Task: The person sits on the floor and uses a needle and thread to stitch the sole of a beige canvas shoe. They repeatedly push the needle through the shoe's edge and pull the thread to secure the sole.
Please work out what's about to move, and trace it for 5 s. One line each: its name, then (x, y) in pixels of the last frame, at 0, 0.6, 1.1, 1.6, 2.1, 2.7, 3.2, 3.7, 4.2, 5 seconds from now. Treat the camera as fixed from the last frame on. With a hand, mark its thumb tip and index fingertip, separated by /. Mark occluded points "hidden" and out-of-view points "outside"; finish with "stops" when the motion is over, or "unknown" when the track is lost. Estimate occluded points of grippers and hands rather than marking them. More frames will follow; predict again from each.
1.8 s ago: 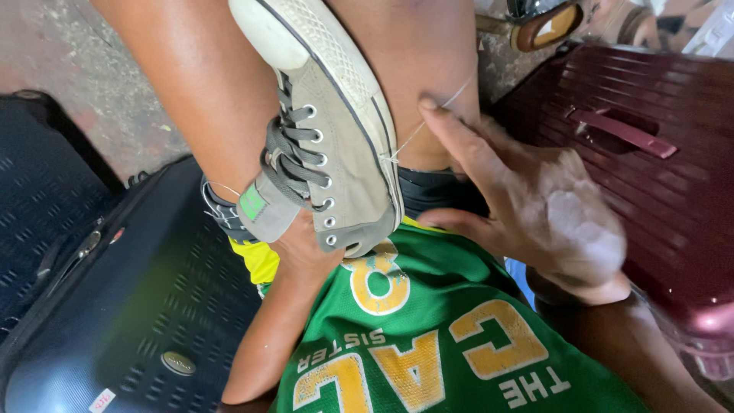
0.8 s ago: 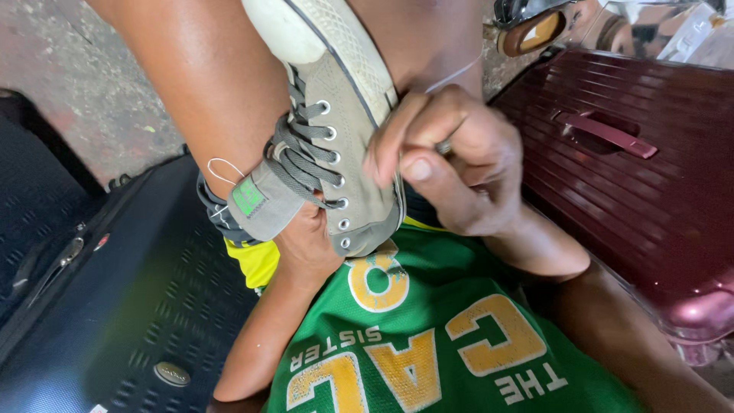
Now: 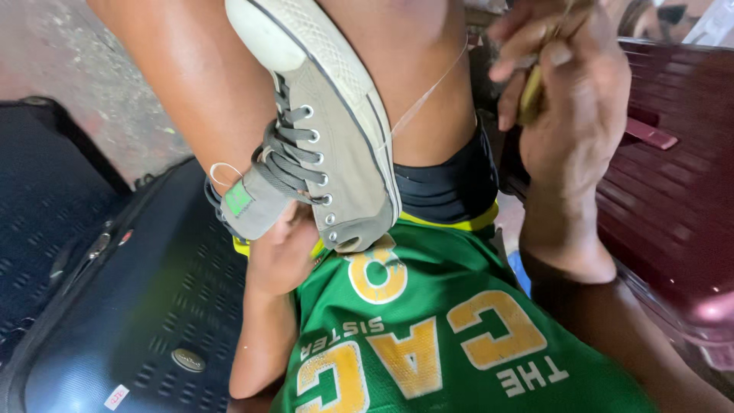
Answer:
stitching needle with wooden handle: (537, 76) (410, 143) (403, 138) (390, 133) (382, 142) (373, 153) (392, 161) (390, 148) (393, 141) hidden
white thread: (422, 99) (425, 94) (425, 94) (425, 94) (425, 94) (409, 107) (411, 116) (420, 99) (386, 137) (443, 73)
left hand: (325, 224)/(324, 176) (341, 174)/(327, 131) (342, 173)/(324, 135) (349, 170)/(348, 146) (345, 183)/(343, 163) (247, 256)/(245, 253) (254, 274)/(266, 268) (308, 206)/(320, 204) (327, 194)/(327, 167) (329, 192)/(330, 171)
right hand: (551, 52)/(515, 49) (432, 152)/(416, 127) (430, 154)/(408, 125) (433, 163)/(394, 123) (386, 167)/(379, 144) (381, 156)/(380, 141) (375, 171)/(388, 156) (401, 162)/(408, 145) (403, 156)/(417, 135) (385, 157)/(400, 150)

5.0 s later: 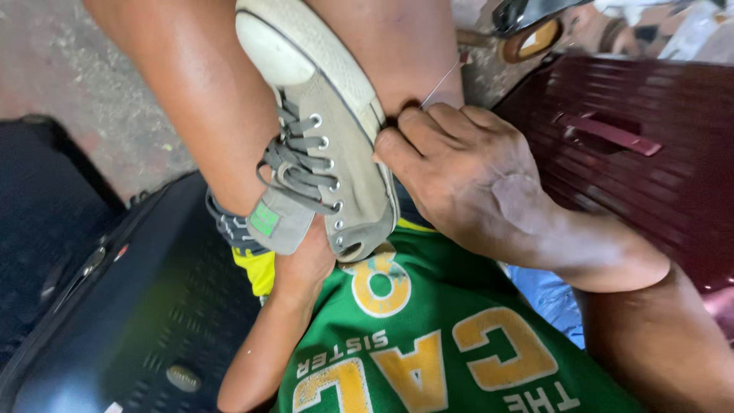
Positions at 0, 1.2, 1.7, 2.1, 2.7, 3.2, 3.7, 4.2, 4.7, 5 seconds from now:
beige canvas shoe: (333, 138) (330, 136) (340, 130) (340, 130) (340, 130) (342, 125) (336, 119) (339, 122) (344, 130) (332, 138)
stitching needle with wooden handle: hidden hidden (457, 130) (458, 155) (446, 166) (486, 174) (495, 69) (488, 97) (477, 141) (415, 161)
white thread: (438, 85) (417, 107) (421, 137) (435, 153) (432, 157) (423, 154) (408, 135) (407, 135) (418, 145) (388, 151)
left hand: (329, 201)/(329, 180) (322, 199)/(324, 178) (294, 260)/(297, 244) (429, 164)/(426, 139) (400, 201)/(416, 153) (440, 188)/(409, 87) (425, 189)/(390, 92) (437, 176)/(381, 69) (296, 261)/(298, 243) (324, 210)/(321, 207)
right hand: (388, 161)/(402, 153) (376, 158)/(424, 155) (452, 131)/(490, 133) (466, 154)/(484, 150) (444, 168)/(458, 156) (432, 106)/(434, 105) outside (477, 139)/(479, 108) (446, 159)/(439, 86) (357, 197)/(377, 112)

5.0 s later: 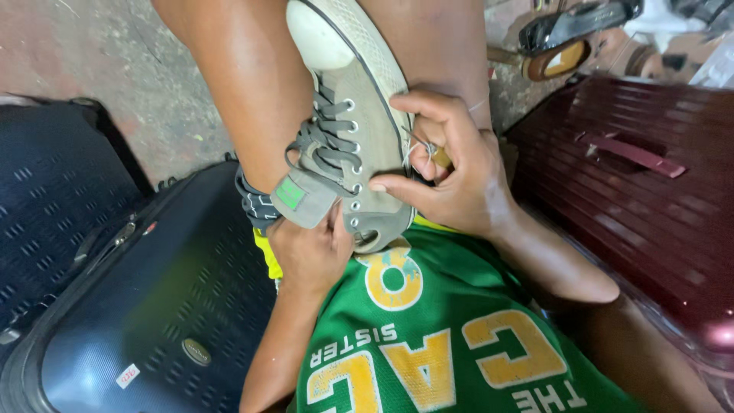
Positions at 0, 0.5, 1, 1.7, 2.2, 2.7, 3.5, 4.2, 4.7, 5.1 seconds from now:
beige canvas shoe: (360, 126) (359, 127) (360, 128) (355, 131) (353, 130) (342, 120) (363, 127) (360, 121) (353, 117) (344, 114)
stitching needle with wooden handle: (436, 153) (430, 149) (432, 154) (446, 148) (483, 121) (453, 131) (422, 142) (417, 128) (406, 122) (400, 125)
white thread: (411, 145) (413, 140) (413, 142) (419, 153) (429, 143) (454, 80) (448, 101) stops
left hand: (344, 198)/(342, 195) (230, 238)/(227, 272) (349, 218)/(345, 189) (318, 185)/(311, 218) (342, 195)/(334, 170) (327, 191)/(322, 187) (359, 174)/(333, 140) (368, 180)/(345, 144) (377, 173)/(372, 156) (370, 183)/(368, 166)
right hand: (378, 184)/(405, 104) (377, 168)/(404, 102) (390, 189)/(409, 94) (403, 167)/(426, 136) (456, 118)/(447, 137) (378, 104)/(384, 114) (448, 153)/(434, 131) (446, 144)/(427, 117) (445, 150)/(428, 130) (412, 157)/(407, 139)

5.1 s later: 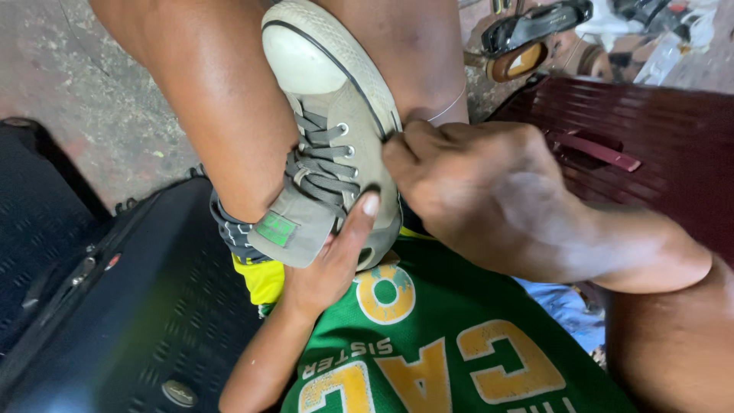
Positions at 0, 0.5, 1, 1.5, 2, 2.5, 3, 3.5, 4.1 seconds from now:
beige canvas shoe: (342, 138) (351, 149) (351, 149) (349, 146) (346, 146) (346, 145) (344, 145) (345, 146) (383, 138)
stitching needle with wooden handle: (405, 149) (402, 158) (417, 161) (424, 155) (431, 138) (429, 141) (444, 138) (457, 136) (466, 164)
white thread: (445, 109) (445, 109) (439, 123) (396, 151) (393, 152) (394, 158) (459, 98) (420, 144) (433, 155)
left hand: (371, 205)/(367, 187) (227, 281)/(238, 284) (310, 253)/(299, 249) (348, 247)/(332, 221) (336, 203)/(333, 177) (338, 197)/(335, 173) (338, 197)/(339, 188) (333, 220)/(340, 226) (444, 176)/(435, 163)
right hand: (416, 180)/(410, 161) (411, 154)/(415, 156) (422, 171)/(426, 159) (431, 163)/(443, 151) (444, 156)/(458, 144) (449, 147)/(464, 140) (412, 161)/(438, 158) (446, 140)/(507, 142) (460, 177)/(517, 163)

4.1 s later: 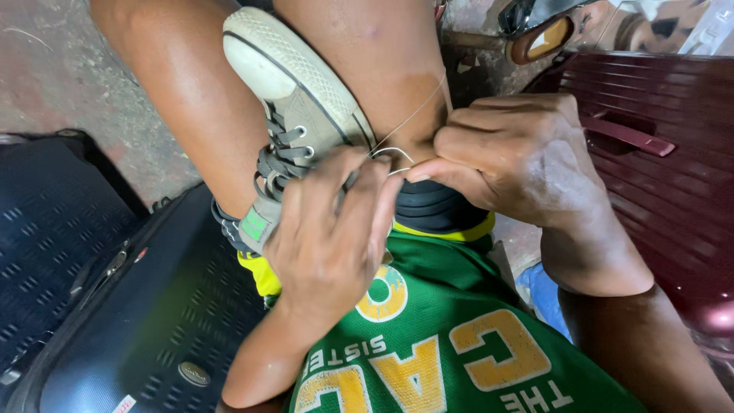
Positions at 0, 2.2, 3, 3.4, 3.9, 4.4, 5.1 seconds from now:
beige canvas shoe: (319, 142) (300, 118) (323, 145) (312, 150) (315, 149) (313, 149) (324, 147)
stitching needle with wooden handle: (417, 164) hidden (416, 166) (390, 163) (390, 159) (386, 157) (404, 152)
white thread: (395, 154) (373, 121) (379, 165) (367, 160) (373, 161) (380, 145) (380, 151)
left hand: (390, 178)/(373, 166) (408, 186)/(304, 88) (322, 237)/(315, 220) (274, 240)/(272, 263) (319, 236)/(309, 227) (221, 269)/(223, 293) (334, 214)/(310, 182)

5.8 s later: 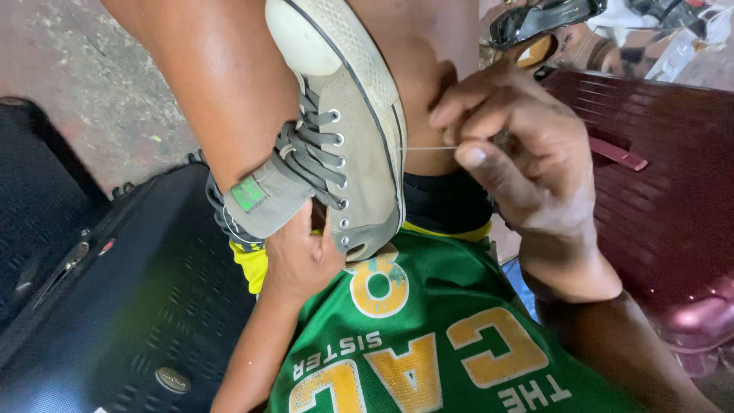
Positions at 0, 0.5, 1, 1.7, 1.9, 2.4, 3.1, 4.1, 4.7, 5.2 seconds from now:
beige canvas shoe: (346, 133) (335, 130) (343, 124) (358, 119) (356, 117) (350, 120) (327, 133) (346, 157) (350, 140) (347, 132)
stitching needle with wooden handle: (505, 135) (402, 139) (536, 56) (410, 126) (411, 124) (403, 121) hidden (417, 151) (417, 143) (435, 125)
white thread: (427, 148) (448, 85) (444, 132) (448, 100) (448, 100) (448, 100) (448, 100) (267, 241) (401, 126) (394, 128)
left hand: (331, 219)/(319, 194) (339, 203)/(333, 183) (318, 228)/(324, 182) (353, 190)/(338, 155) (357, 189)/(343, 155) (366, 189)/(365, 163) (364, 189)/(363, 170) (287, 238)/(259, 224) (320, 234)/(336, 230) (354, 217)/(352, 186)
right hand: (449, 156)/(461, 161) (355, 130)/(377, 135) (512, 65)/(496, 60) (434, 140)/(420, 113) (437, 142)/(423, 112) (458, 163)/(425, 127) (418, 160)/(404, 134) (438, 154)/(433, 143) (435, 152)/(438, 136) (465, 126)/(457, 119)

